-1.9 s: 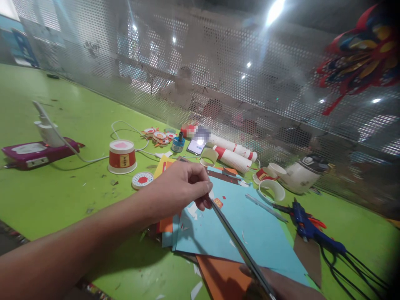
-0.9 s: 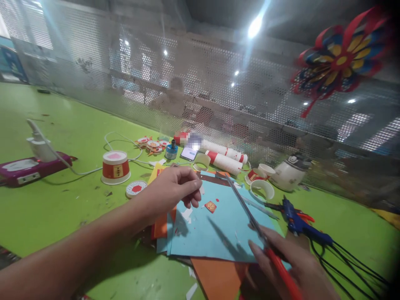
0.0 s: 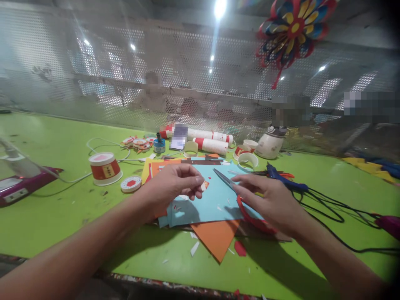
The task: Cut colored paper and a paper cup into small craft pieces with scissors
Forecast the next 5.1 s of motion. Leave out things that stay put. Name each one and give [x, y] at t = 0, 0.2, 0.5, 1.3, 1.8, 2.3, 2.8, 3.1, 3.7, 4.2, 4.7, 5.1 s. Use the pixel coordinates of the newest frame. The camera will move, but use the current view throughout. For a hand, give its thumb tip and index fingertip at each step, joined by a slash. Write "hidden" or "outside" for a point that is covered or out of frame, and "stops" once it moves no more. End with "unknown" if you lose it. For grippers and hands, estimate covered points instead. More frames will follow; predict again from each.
scissors with red and yellow handles: [244, 198] [231, 185] stops
left hand: [207, 179]/[201, 185] [208, 184]/[203, 188] [205, 182]/[202, 186] [207, 182]/[202, 185] [206, 182]/[201, 185] [205, 179]/[201, 183] [210, 184]/[204, 189] [210, 187]/[204, 190] [210, 185]/[205, 191] stops
right hand: [234, 186]/[230, 182] [215, 201]/[210, 199] [206, 193]/[200, 195] [205, 194]/[199, 201] [206, 195]/[199, 200] [210, 216]/[215, 233] [211, 197]/[206, 205] [209, 200]/[204, 207] [211, 201]/[206, 204] [210, 199]/[202, 203] [210, 200]/[204, 206] [210, 199]/[204, 207]

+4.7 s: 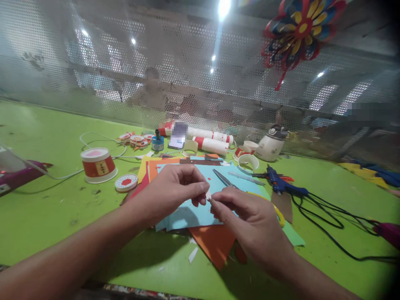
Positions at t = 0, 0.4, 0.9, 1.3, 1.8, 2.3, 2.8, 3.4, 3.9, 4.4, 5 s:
small white paper strip: [208, 196] [208, 196] [209, 195] [210, 194] [211, 197] [207, 187] [208, 203] [206, 206] [198, 195] [189, 183] [189, 181]
left hand: [214, 187]/[207, 193] [215, 187]/[207, 193] [217, 185]/[208, 191] [215, 184]/[208, 191] [214, 186]/[208, 191] [208, 181]/[203, 185] [212, 196]/[208, 200] [212, 199]/[205, 199] [205, 187]/[201, 192] [193, 181]/[191, 176] [190, 178]/[187, 182]
right hand: [213, 204]/[206, 210] [213, 203]/[206, 212] [213, 203]/[207, 208] [215, 202]/[210, 207] [216, 205]/[212, 212] [208, 259]/[230, 270] [215, 204]/[211, 208] [218, 201]/[212, 205] [214, 197]/[216, 210] [228, 176]/[231, 184] [243, 194]/[240, 187]

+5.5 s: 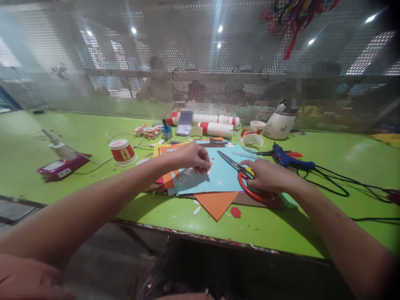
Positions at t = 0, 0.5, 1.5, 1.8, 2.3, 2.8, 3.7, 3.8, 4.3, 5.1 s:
scissors with red and yellow handles: [244, 173] [244, 172] [249, 168] [247, 168] [246, 171] [253, 163] [233, 158] [231, 155] [232, 167] [228, 182]
small white paper strip: [199, 167] [207, 174] stops
small white paper cup cutout: hidden hidden [186, 170] [188, 169] [190, 166] [192, 161] [195, 151] [197, 154] [196, 154] [180, 139]
left hand: [210, 169]/[208, 170] [195, 164]/[196, 164] [193, 166]/[188, 163] [192, 166]/[191, 162] [194, 164]/[191, 162] [194, 159]/[194, 155] [195, 147]/[194, 148] [199, 151]/[196, 153] [198, 149]/[194, 153] [182, 138]/[180, 141]
right hand: [248, 177]/[243, 166] [246, 175]/[247, 167] [244, 170]/[243, 162] [242, 172]/[241, 163] [243, 174]/[239, 166] [245, 170]/[241, 154] [214, 159]/[215, 148] [212, 158]/[212, 144] [209, 162]/[211, 156] [203, 180]/[201, 178]

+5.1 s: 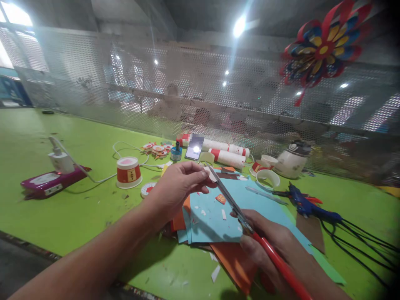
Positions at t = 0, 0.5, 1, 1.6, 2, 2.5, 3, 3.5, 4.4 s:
right hand: [237, 235]/[228, 227] [235, 232]/[230, 230] [235, 231]/[227, 227] [233, 232]/[229, 231] [231, 233]/[227, 229] [233, 231]/[225, 222] [232, 232]/[223, 225] [234, 231]/[223, 221] [234, 232]/[232, 238]

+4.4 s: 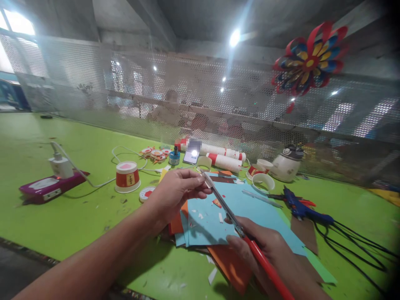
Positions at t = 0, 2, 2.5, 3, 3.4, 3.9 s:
scissors with red and yellow handles: [244, 235] hidden hidden [252, 231] [268, 230] [281, 221]
small white paper cup cutout: [204, 178] [202, 173] [203, 176] [200, 172] [240, 223] [251, 228]
left hand: [208, 179]/[208, 182] [204, 170]/[200, 175] [205, 171]/[204, 168] [205, 173]/[202, 173] [252, 229]/[240, 227] [255, 228]/[255, 233]

